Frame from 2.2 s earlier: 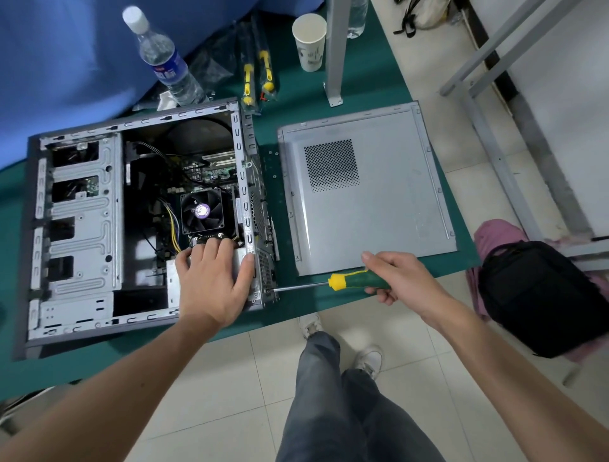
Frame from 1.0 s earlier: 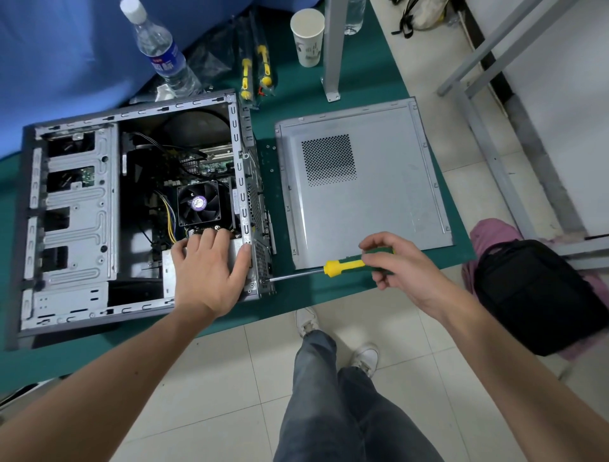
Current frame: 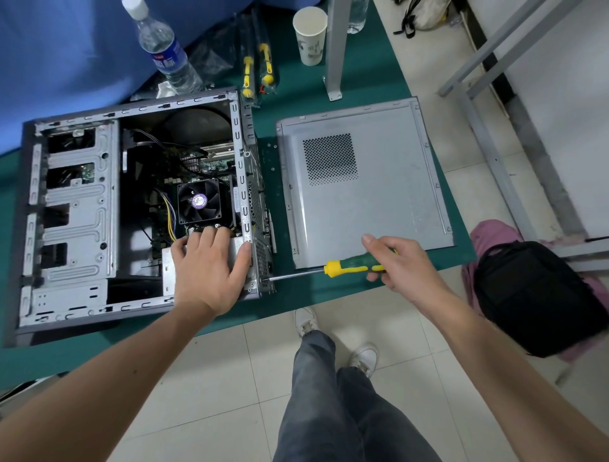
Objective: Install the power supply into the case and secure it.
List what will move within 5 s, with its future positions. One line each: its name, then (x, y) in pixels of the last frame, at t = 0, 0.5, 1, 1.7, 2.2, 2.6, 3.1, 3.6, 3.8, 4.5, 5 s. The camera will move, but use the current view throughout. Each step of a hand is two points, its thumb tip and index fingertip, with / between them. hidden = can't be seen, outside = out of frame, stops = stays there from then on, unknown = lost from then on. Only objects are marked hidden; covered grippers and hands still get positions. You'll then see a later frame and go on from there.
green and yellow screwdriver: (334, 269) (334, 267) (334, 266) (334, 269) (333, 269) (334, 269) (334, 269) (334, 271) (334, 272) (333, 272) (341, 200)
left hand: (240, 242)/(225, 254) (241, 242)/(226, 255) (241, 242)/(225, 254) (240, 242)/(226, 254) (241, 241)/(227, 253) (240, 242)/(226, 253) (241, 242)/(227, 254) (241, 241)/(226, 254) (241, 241)/(226, 255) (241, 242)/(225, 256) (244, 198)/(222, 239)
right hand: (362, 238)/(366, 262) (365, 245)/(362, 253) (366, 248)/(367, 250) (359, 253)/(364, 256) (361, 246)/(366, 259) (361, 249)/(366, 258) (362, 261)/(361, 257) (361, 269)/(361, 260) (360, 268)/(360, 260) (360, 250)/(361, 268) (331, 235)/(329, 226)

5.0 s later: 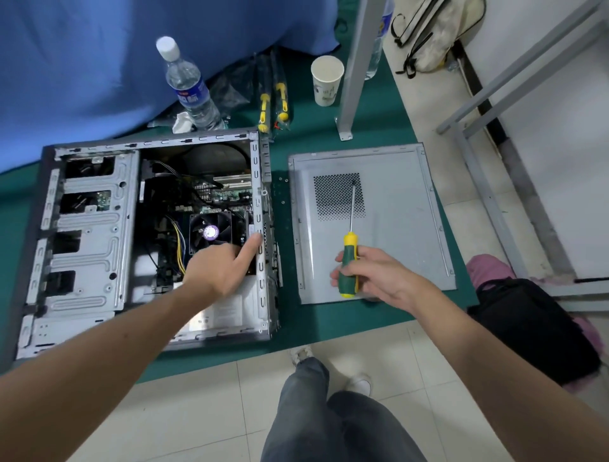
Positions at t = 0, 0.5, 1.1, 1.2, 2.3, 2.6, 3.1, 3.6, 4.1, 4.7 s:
green and yellow screwdriver: (351, 240) (295, 185) (301, 201) (308, 217) (340, 262) (343, 263) (367, 291) (380, 291) (392, 291) (387, 273)
small metal screw: hidden hidden hidden hidden (318, 277) (317, 273) (298, 261) (307, 269) (316, 273) (307, 259)
left hand: (259, 235)/(232, 273) (262, 235)/(236, 273) (258, 231)/(238, 269) (258, 231)/(238, 268) (315, 283)/(322, 278) (315, 280)/(320, 276) (296, 268)/(298, 260) (306, 273)/(308, 267) (311, 269)/(314, 267) (304, 260)/(304, 258)
right hand: (340, 274)/(338, 264) (285, 203)/(289, 205) (291, 218)/(292, 219) (294, 230)/(295, 231) (316, 270)/(313, 284) (321, 269)/(329, 292) (359, 293)/(378, 305) (373, 292)/(389, 297) (386, 293)/(409, 299) (417, 280)/(416, 260)

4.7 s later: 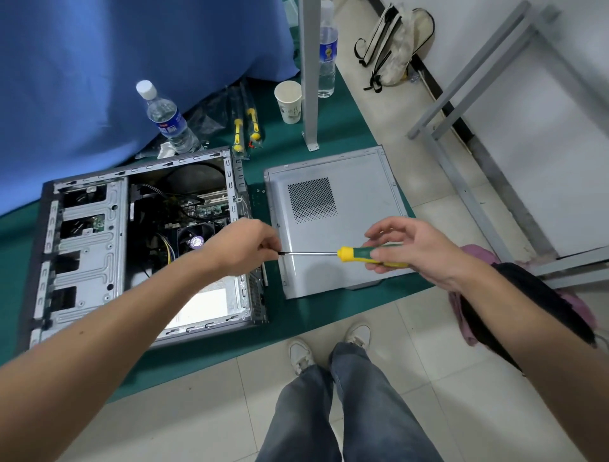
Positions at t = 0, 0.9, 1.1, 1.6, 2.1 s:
green and yellow screwdriver: (346, 253) (322, 272) (324, 270) (322, 269) (319, 272)
small metal screw: (280, 252) (277, 279) (280, 275) (277, 274) (274, 279)
left hand: (277, 253)/(278, 252) (269, 283)/(272, 278) (273, 276)/(275, 272) (271, 276)/(274, 272) (269, 282)/(272, 276)
right hand: (370, 255)/(369, 239) (343, 266)/(343, 262) (347, 264)/(346, 260) (346, 262)/(345, 259) (341, 266)/(340, 261)

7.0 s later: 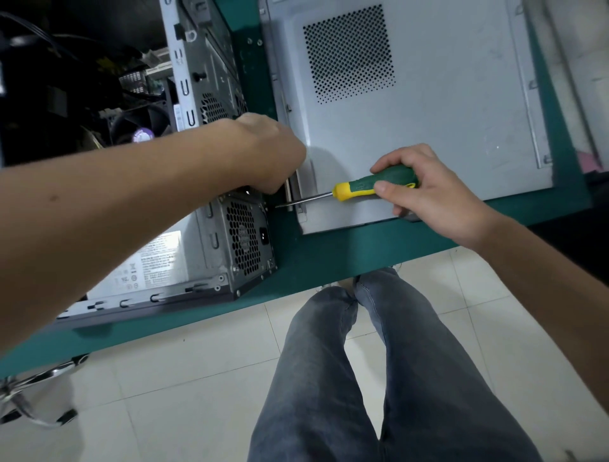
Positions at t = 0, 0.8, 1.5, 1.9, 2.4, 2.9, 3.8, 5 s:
left hand: (260, 166)/(258, 175) (209, 167)/(166, 106) (210, 164)/(161, 100) stops
right hand: (377, 183)/(377, 172) (372, 157)/(382, 179) (376, 157)/(388, 175) (374, 157)/(388, 185) (370, 162)/(377, 171) (378, 162)/(379, 163) (371, 164)/(379, 163) (374, 171)/(378, 170)

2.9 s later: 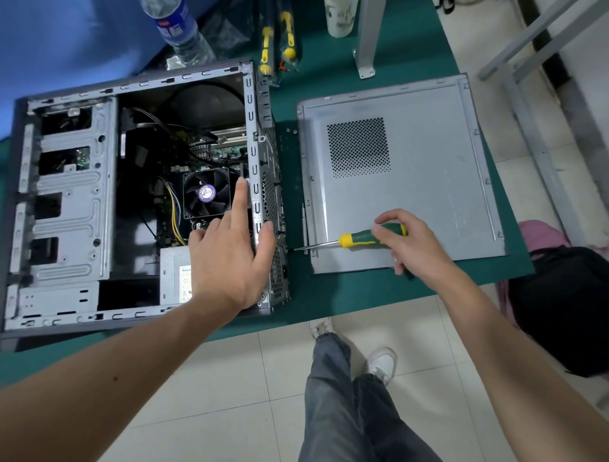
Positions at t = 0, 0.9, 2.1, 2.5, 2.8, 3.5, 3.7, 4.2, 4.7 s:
green and yellow screwdriver: (347, 240) (346, 238) (346, 243) (348, 244) (346, 252) (373, 220) (347, 191) (321, 163) (324, 166)
right hand: (375, 226)/(376, 227) (370, 227)/(375, 227) (372, 232)/(375, 232) (372, 230)/(376, 233) (370, 236)/(373, 246) (398, 219)/(397, 227) (359, 227)/(357, 216) (318, 178)/(320, 180) (317, 177)/(323, 189)

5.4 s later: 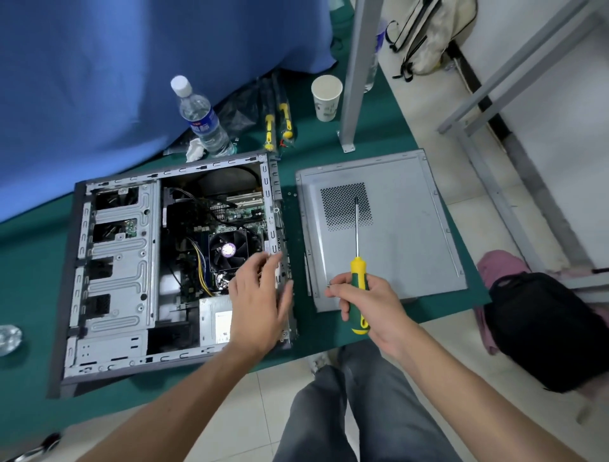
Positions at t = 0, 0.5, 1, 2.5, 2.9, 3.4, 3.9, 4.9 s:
green and yellow screwdriver: (358, 266) (353, 279) (388, 301) (381, 289) (380, 288) (352, 295) (347, 292) (345, 286)
small metal screw: (328, 287) (329, 298) (315, 287) (317, 286) (321, 279) (302, 293) (298, 291) (294, 293)
left hand: (289, 281)/(277, 255) (329, 303)/(331, 294) (317, 292)/(317, 287) (315, 281)/(315, 281) (320, 279)/(318, 280) (295, 293)/(296, 290) (293, 292)/(294, 290) (277, 272)/(263, 245)
right hand: (330, 289)/(330, 286) (330, 298)/(330, 303) (382, 305)/(410, 315) (404, 302)/(401, 280) (404, 292)/(401, 284) (371, 292)/(373, 288) (365, 290)/(366, 285) (367, 274)/(368, 275)

